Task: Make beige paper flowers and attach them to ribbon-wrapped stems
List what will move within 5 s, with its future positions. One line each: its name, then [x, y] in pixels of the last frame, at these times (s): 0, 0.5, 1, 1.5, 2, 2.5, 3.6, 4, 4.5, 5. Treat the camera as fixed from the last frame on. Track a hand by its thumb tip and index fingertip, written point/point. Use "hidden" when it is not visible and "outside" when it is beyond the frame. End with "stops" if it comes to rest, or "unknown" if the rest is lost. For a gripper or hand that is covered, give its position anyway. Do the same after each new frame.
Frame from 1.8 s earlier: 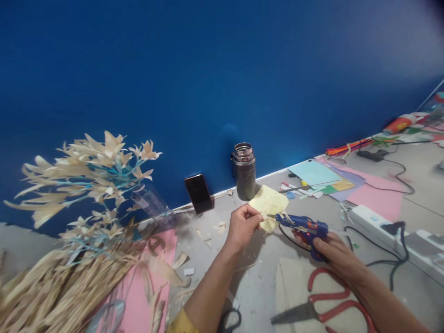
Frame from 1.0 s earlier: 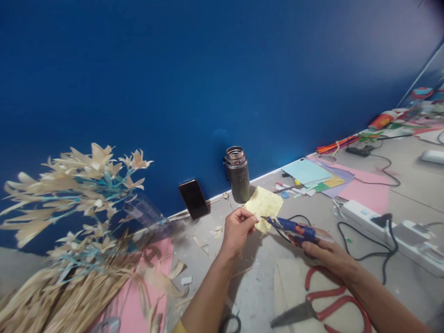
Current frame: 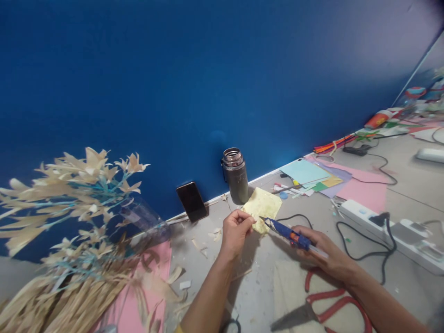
blue hot glue gun: [291, 236] [294, 235] [280, 235] [281, 243] stops
thin stem with beige flower bud: [257, 219] [256, 219] [256, 217] [265, 238] [264, 253] [262, 265] [262, 266] [257, 270] [249, 295] [242, 268]
left hand: [255, 219]/[251, 222] [255, 217]/[250, 221] [257, 216]/[250, 218] [260, 235]/[256, 238] [264, 255]/[259, 260] [257, 268]/[252, 269] [258, 272]/[253, 276] [252, 277]/[246, 277] [246, 290]/[239, 287] [236, 263]/[239, 264]
right hand: [294, 249]/[291, 244] [296, 250]/[292, 243] [287, 245]/[280, 236] [276, 244]/[273, 242] [265, 255]/[267, 251] [265, 264]/[270, 267] [264, 271]/[265, 272] [259, 267]/[260, 271] [272, 265]/[270, 264] [275, 197]/[274, 199]

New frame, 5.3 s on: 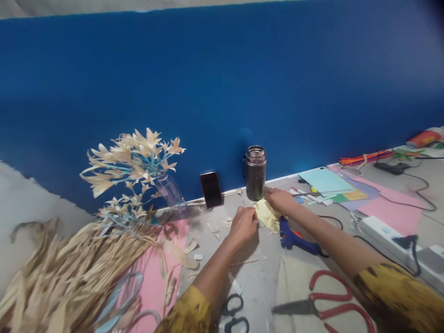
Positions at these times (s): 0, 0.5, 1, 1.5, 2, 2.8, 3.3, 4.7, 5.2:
thin stem with beige flower bud: [254, 245] [256, 235] [258, 225] [251, 262] [252, 255] [235, 267] [234, 277] [247, 291] [250, 283]
small beige petal: hidden hidden [271, 220] [258, 246] [253, 251] [251, 265] [253, 258] [257, 257] [254, 267]
left hand: [253, 223]/[259, 224] [257, 223]/[260, 224] [257, 223]/[250, 224] [253, 258]/[239, 245] [254, 259]/[247, 261] [234, 276]/[233, 273] [243, 288]/[240, 276] [250, 291]/[245, 302] [254, 290]/[251, 286]
right hand: [267, 201]/[267, 199] [259, 206]/[262, 207] [272, 221]/[274, 225] [264, 249]/[262, 243] [256, 255]/[254, 248] [257, 267]/[250, 258] [259, 260]/[255, 253] [255, 263]/[256, 255] [251, 271]/[252, 263]

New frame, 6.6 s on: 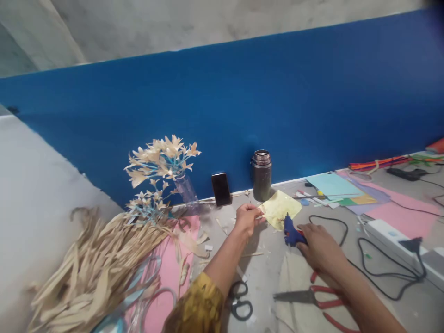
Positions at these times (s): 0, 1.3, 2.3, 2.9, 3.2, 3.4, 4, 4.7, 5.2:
blue hot glue gun: [292, 234] [300, 222] [300, 222] [298, 221] [296, 227] [292, 231] [296, 227] [297, 227] [288, 233]
thin stem with beige flower bud: [263, 212] [271, 212] [271, 212] [271, 211] [272, 210] [274, 211] [272, 209] [272, 209] [269, 205]
left hand: [263, 208]/[254, 209] [270, 208]/[263, 207] stops
right hand: [301, 241]/[298, 231] [301, 231]/[295, 239] [301, 231]/[296, 237] [300, 230]/[297, 239] [297, 234]/[293, 235] [294, 239]/[294, 237] [296, 238]/[297, 243] [297, 236]/[295, 240] [294, 243]/[290, 236]

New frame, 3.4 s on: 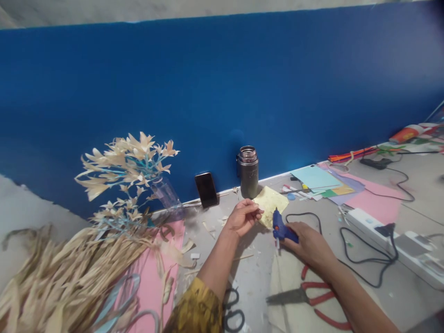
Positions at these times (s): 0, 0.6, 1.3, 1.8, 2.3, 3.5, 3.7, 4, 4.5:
thin stem with beige flower bud: [263, 211] [260, 209] [261, 209] [257, 205] [270, 219] [273, 215] stops
left hand: [260, 207]/[254, 206] [258, 206]/[251, 206] [258, 206]/[251, 206] [258, 206]/[251, 205] [272, 221]/[265, 218] [274, 218]/[267, 215] [275, 220]/[268, 212] [274, 218]/[270, 216] [275, 219]/[271, 218]
right hand: [284, 237]/[283, 234] [286, 238]/[287, 242] [287, 236]/[285, 239] [284, 242]/[279, 234] [274, 218]/[274, 225] [278, 208]/[277, 213] [278, 209]/[277, 213] stops

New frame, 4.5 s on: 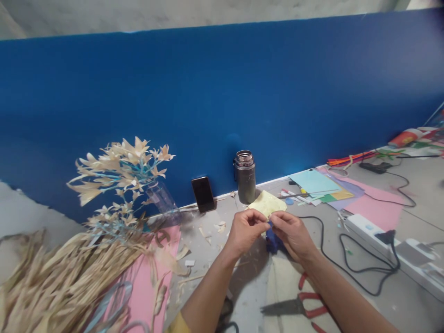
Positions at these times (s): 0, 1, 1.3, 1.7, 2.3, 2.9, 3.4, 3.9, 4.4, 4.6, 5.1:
thin stem with beige flower bud: [269, 221] [267, 220] [267, 221] [269, 220] [272, 221] [268, 220] [267, 222] [269, 221] [221, 247] [218, 260] [208, 256]
left hand: [271, 225]/[267, 224] [272, 222]/[264, 222] [271, 223]/[265, 223] [270, 224]/[267, 224] [271, 226]/[269, 228] [267, 224]/[266, 226] [266, 224]/[267, 228] [265, 221]/[265, 223] [221, 252]/[221, 253] [216, 263]/[217, 263] [212, 258]/[210, 261]
right hand: [271, 217]/[271, 220] [270, 220]/[269, 220] [267, 222]/[269, 224] [270, 220]/[272, 224] [272, 218]/[276, 228] [275, 219]/[271, 216] [274, 221]/[271, 223] [278, 217]/[275, 224] [270, 225]/[271, 229] [272, 224]/[273, 226] [270, 227]/[270, 230]

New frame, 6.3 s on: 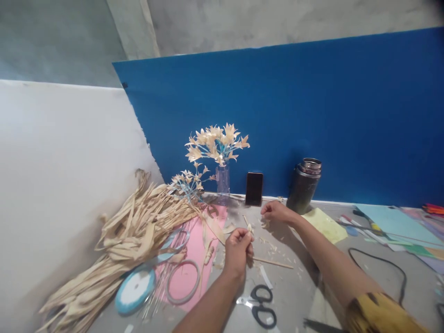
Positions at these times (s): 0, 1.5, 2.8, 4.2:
thin stem with beige flower bud: [250, 229] [258, 232] [278, 228] [288, 238]
small beige petal: [263, 216] [264, 239] [289, 237] [291, 238]
left hand: [253, 231]/[250, 239] [261, 234]/[256, 236] [286, 234]/[277, 237] [290, 240]/[285, 242]
right hand: [259, 215]/[260, 214] [265, 233]/[266, 241] [297, 241]/[293, 244] [293, 246]/[290, 246]

